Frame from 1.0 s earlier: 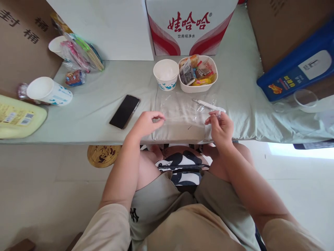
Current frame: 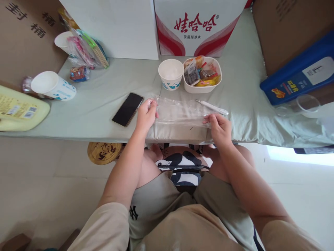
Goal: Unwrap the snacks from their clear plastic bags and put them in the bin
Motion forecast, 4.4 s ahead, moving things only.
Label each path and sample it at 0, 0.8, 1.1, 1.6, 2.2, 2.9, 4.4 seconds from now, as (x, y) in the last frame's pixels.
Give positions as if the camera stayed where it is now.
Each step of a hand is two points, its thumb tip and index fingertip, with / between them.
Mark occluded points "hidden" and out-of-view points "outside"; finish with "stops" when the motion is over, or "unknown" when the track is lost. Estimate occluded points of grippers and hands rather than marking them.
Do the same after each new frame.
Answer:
empty clear plastic wrap: (180, 112) (180, 113) (179, 113) (178, 109) (179, 106) (181, 108) (178, 118)
right hand: (209, 114)/(205, 122) (209, 117)/(210, 111) (203, 126)/(207, 111) (213, 116)/(217, 110) (207, 119)/(217, 108) (219, 116)/(216, 113) (205, 119)/(208, 112)

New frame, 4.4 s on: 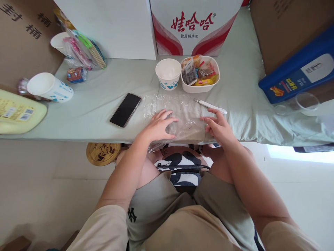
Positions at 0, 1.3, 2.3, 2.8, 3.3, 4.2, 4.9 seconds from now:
empty clear plastic wrap: (176, 119) (177, 117) (192, 116) (194, 115) (191, 113) (186, 116) (189, 117)
left hand: (174, 138)/(178, 122) (175, 126)/(176, 116) (173, 138)/(177, 135) (177, 141)/(182, 125) (172, 127)/(177, 125) (159, 106)/(154, 101) (164, 110)/(161, 106)
right hand: (203, 119)/(207, 112) (209, 128)/(208, 131) (219, 109)/(221, 115) (219, 110)/(220, 114) (218, 108)/(219, 114) (214, 113)/(215, 119) (222, 107)/(221, 113)

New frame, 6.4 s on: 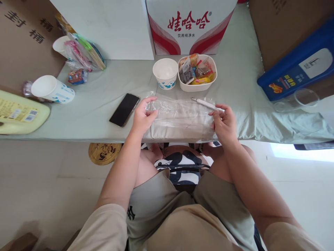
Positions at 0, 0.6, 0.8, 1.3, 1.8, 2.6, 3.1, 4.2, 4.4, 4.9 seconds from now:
empty clear plastic wrap: (182, 114) (182, 116) (180, 116) (176, 119) (173, 120) (174, 126) (177, 126) (171, 108) stops
left hand: (156, 112)/(156, 100) (155, 118)/(157, 97) (154, 118)/(154, 98) (150, 113)/(149, 105) (146, 117)/(144, 106) (151, 118)/(153, 106) (166, 119)/(171, 108) (164, 104)/(165, 101) stops
right hand: (212, 112)/(213, 108) (213, 121)/(209, 108) (212, 121)/(206, 110) (205, 120)/(203, 106) (203, 120)/(198, 112) (196, 127)/(198, 136) (181, 126)/(180, 110) (178, 101)/(178, 100) (181, 99)/(181, 99) (186, 95)/(186, 100)

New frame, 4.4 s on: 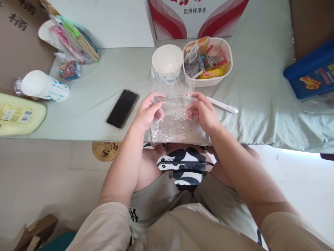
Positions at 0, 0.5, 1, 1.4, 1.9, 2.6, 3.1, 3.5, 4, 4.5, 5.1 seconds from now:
empty clear plastic wrap: (174, 110) (175, 110) (177, 112) (179, 105) (176, 111) (178, 108) (176, 107) (180, 100) (181, 106) (181, 99) (187, 97)
left hand: (165, 102)/(165, 98) (166, 102)/(166, 98) (166, 105)/(166, 101) (160, 103)/(162, 105) (157, 91)/(164, 108) (166, 105)/(162, 97) (166, 106)/(161, 87) (171, 107)/(171, 98) (164, 94)/(162, 102) (164, 98)/(157, 92) (186, 98)/(188, 100)
right hand: (186, 99)/(186, 97) (192, 93)/(192, 98) (186, 108)/(183, 104) (192, 105)/(194, 108) (201, 92)/(186, 107) (195, 104)/(187, 105) (185, 106)/(191, 93) (185, 103)/(185, 102) (199, 91)/(194, 103) (191, 100)/(198, 96) (191, 97)/(195, 100)

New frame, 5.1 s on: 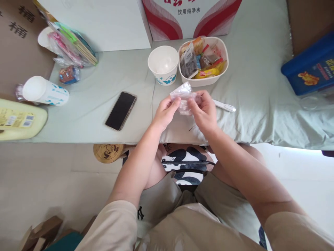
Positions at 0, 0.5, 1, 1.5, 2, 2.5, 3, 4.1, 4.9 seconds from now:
empty clear plastic wrap: (184, 97) (190, 103) (150, 68) (157, 66) (164, 65) stops
white utility knife: (221, 105) (221, 105) (221, 105) (221, 105) (221, 105) (221, 105) (221, 105) (202, 103) (206, 111)
blue snack packets: (69, 75) (69, 75) (69, 75) (69, 75) (69, 75) (65, 73) (74, 72) (179, 100) (179, 99)
clear plastic snack wrapper: (70, 75) (70, 75) (70, 75) (70, 75) (70, 75) (67, 73) (79, 72) (180, 99) (181, 99)
left hand: (182, 98)/(185, 100) (199, 104)/(192, 102) (155, 69)/(148, 72) unknown
right hand: (187, 98)/(191, 100) (194, 96)/(201, 87) (191, 97)/(192, 98) (191, 100)/(189, 102) (176, 112)/(174, 114) (174, 116)/(174, 118) (175, 117)/(173, 118) (206, 105)/(200, 104) (211, 112)/(205, 111)

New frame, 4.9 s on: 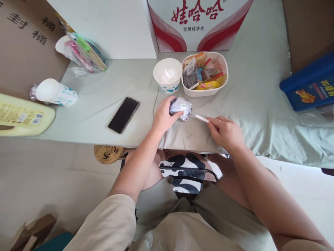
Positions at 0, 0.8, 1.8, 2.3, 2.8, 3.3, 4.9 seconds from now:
white utility knife: (206, 121) (222, 116) stops
blue snack packets: (180, 108) (184, 109) (181, 113) (184, 112) (187, 118) (182, 120) (187, 119)
clear plastic snack wrapper: (182, 108) (183, 108) (176, 111) (178, 111) (172, 117) (170, 119) (174, 118)
left hand: (182, 112)/(176, 98) (175, 102)/(173, 105) (155, 106)/(147, 102) (169, 114)/(166, 102) (158, 108)/(156, 110) (164, 106)/(160, 108) (167, 124)/(177, 110)
right hand: (210, 122)/(205, 121) (202, 118)/(196, 111) (212, 112)/(206, 115) (203, 117)/(200, 109) (209, 124)/(200, 120) (197, 130)/(189, 120) (184, 126)/(181, 108)

